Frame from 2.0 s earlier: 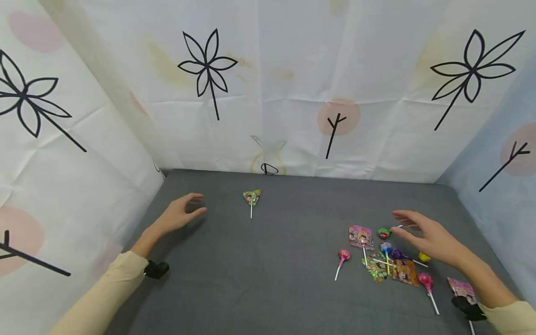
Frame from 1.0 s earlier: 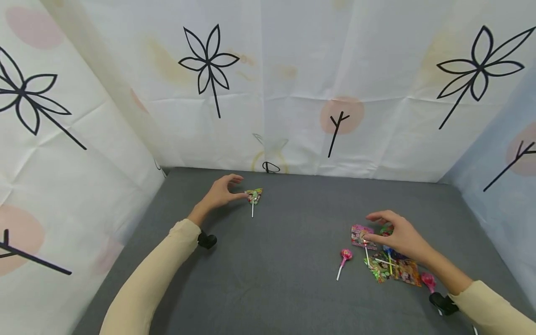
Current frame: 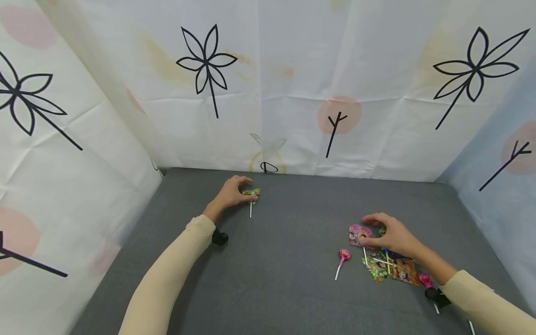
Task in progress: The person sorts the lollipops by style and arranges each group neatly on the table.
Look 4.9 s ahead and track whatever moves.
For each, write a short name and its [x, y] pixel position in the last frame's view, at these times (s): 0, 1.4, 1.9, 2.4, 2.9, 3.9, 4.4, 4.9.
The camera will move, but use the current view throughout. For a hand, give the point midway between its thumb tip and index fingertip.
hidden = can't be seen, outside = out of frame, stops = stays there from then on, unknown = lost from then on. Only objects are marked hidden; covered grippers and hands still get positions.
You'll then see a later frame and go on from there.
flat lollipop in pink wrapper: [361, 235] [361, 235] [363, 228] [352, 215] [338, 207] [303, 191] [289, 190] [276, 193]
right hand: [363, 233] [360, 235] [361, 221] [352, 209] [338, 200] [305, 186] [290, 184] [276, 188]

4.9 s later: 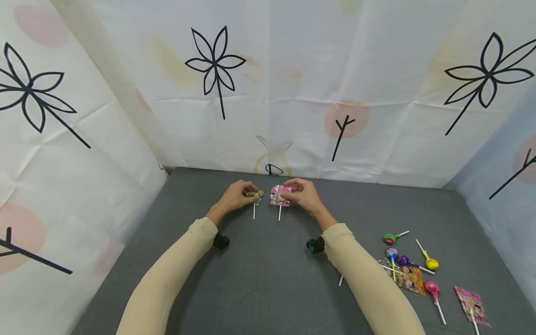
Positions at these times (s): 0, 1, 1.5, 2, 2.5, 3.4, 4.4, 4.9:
flat lollipop in pink wrapper: [281, 195] [270, 200] stops
right hand: [281, 190] [270, 194] [281, 187] [304, 177] [329, 181] [368, 213] [378, 248] [378, 261]

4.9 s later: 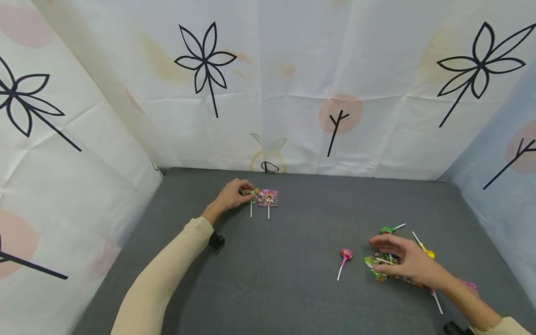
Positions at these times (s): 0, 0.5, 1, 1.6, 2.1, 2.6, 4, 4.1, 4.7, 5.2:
right hand: [374, 255] [374, 263] [374, 265] [373, 268] [372, 269] [370, 263] stops

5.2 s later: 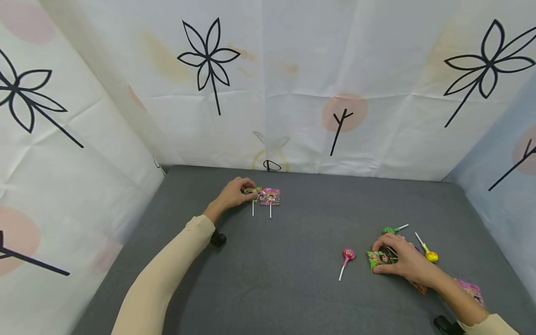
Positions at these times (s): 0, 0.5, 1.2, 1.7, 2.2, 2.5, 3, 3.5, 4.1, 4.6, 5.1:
flat lollipop in green wrapper: [381, 260] [382, 257] [381, 250] [375, 237] [361, 225] [347, 219] [329, 210] [313, 203] [299, 198] [292, 195] [289, 196]
right hand: [374, 263] [372, 261] [377, 251] [372, 232] [358, 217] [346, 212] [327, 203] [312, 197] [299, 193] [291, 190] [289, 191]

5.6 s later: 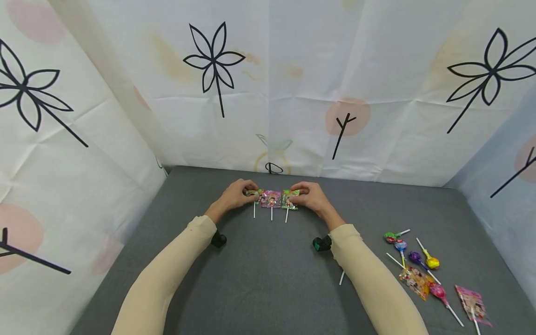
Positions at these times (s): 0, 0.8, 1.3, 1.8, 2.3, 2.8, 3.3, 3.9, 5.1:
right hand: [289, 195] [290, 195] [297, 186] [304, 184] [326, 194] [359, 200] [381, 213] [403, 233] [417, 270]

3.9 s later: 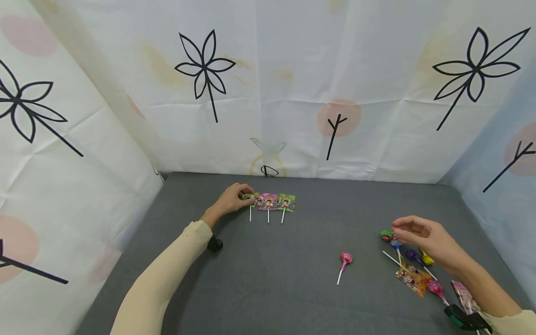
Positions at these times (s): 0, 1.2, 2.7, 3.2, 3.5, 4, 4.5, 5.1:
flat lollipop in orange wrapper: [414, 279] [414, 279] [413, 276] [413, 277] [414, 277] [413, 268] [406, 258] [386, 244]
right hand: [397, 230] [412, 266] [411, 280] [411, 281] [412, 280] [408, 270] [402, 257] [384, 245]

